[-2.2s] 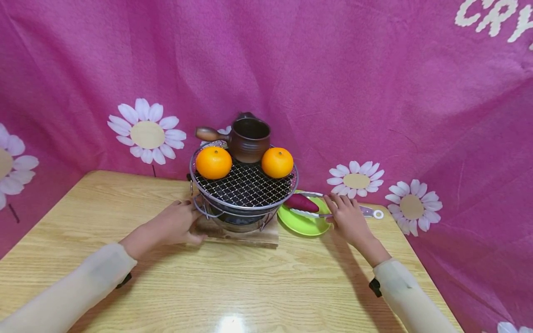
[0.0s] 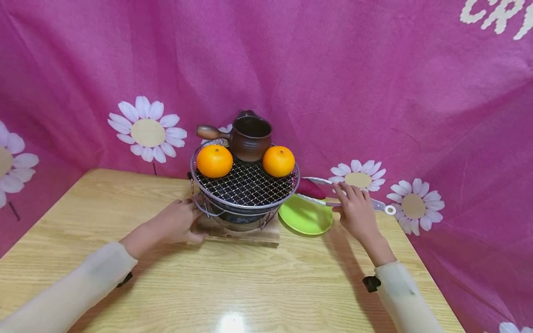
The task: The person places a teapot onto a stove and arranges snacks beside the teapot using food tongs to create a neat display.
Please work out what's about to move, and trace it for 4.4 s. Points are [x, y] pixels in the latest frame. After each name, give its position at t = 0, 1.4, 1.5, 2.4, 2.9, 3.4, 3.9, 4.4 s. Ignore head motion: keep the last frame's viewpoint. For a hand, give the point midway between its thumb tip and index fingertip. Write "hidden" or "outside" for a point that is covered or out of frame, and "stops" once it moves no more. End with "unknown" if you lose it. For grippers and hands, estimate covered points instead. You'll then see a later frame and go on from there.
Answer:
metal tongs with white tips: [336, 195] [354, 179] [354, 178] [346, 164] [334, 169] [322, 176] [314, 179] [310, 180]
purple sweet potato: [309, 189] [321, 163] [320, 161] [303, 146] [286, 151] [275, 160] [266, 167] [263, 168]
right hand: [335, 193] [354, 178] [354, 176] [341, 163] [333, 165] [321, 172] [313, 177] [308, 178]

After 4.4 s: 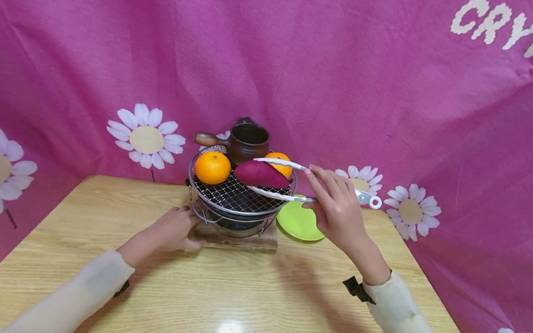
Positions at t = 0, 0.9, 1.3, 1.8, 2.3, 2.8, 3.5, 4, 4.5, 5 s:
metal tongs with white tips: [306, 185] [301, 187] [299, 187] [297, 188] [296, 185] [293, 184] [291, 183] [290, 180] stops
purple sweet potato: [261, 174] [257, 177] [254, 178] [253, 179] [251, 180] [250, 182] stops
right hand: [305, 184] [300, 185] [298, 185] [297, 186] [295, 183] [295, 182] [295, 181] [293, 179] stops

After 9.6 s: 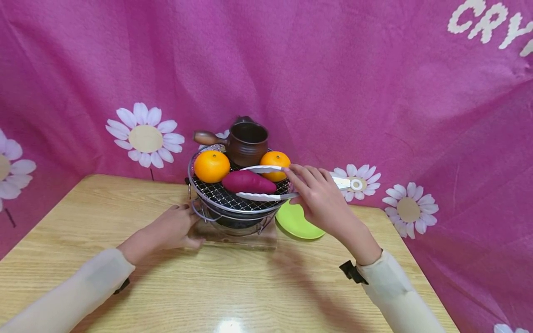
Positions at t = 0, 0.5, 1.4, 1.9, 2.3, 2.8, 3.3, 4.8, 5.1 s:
metal tongs with white tips: [287, 183] [288, 184] [287, 183] [286, 182] [286, 181] [288, 178] [296, 174] [333, 174] [336, 174]
right hand: [289, 183] [290, 183] [289, 183] [288, 183] [289, 182] [290, 179] [296, 176] [328, 171] [332, 171]

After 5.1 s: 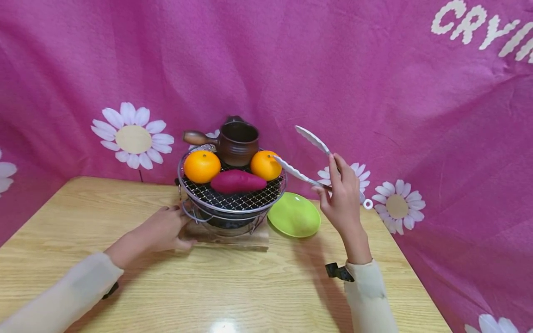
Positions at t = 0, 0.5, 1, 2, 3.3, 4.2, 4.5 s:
metal tongs with white tips: [326, 172] [342, 176] [347, 179] [348, 199] [351, 215] [348, 218] [347, 218]
right hand: [323, 170] [337, 170] [342, 173] [345, 192] [346, 209] [344, 214] [344, 215]

